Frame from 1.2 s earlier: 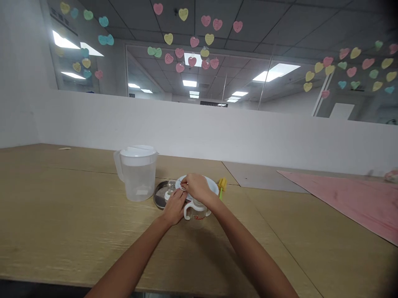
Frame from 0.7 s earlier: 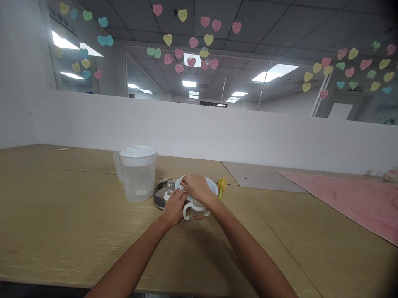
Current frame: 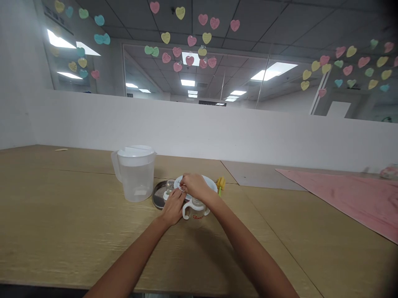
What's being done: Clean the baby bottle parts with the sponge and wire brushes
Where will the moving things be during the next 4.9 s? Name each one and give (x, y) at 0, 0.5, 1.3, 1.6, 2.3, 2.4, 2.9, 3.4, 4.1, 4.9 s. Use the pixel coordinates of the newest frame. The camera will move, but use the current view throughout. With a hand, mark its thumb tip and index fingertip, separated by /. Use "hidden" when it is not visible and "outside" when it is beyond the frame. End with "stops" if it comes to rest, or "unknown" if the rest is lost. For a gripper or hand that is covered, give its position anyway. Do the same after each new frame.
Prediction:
thin wire brush: hidden hidden hidden hidden (183, 177) (183, 178) (184, 182) (186, 177) (184, 177) (188, 167)
right hand: (185, 186)/(185, 188) (189, 187)/(187, 190) (185, 187)/(186, 188) (187, 185)/(187, 188) (181, 177)/(184, 177) (181, 179)/(184, 179) (189, 185)/(186, 187) (187, 180)/(186, 179) (186, 182)/(187, 183) (186, 172)/(190, 174)

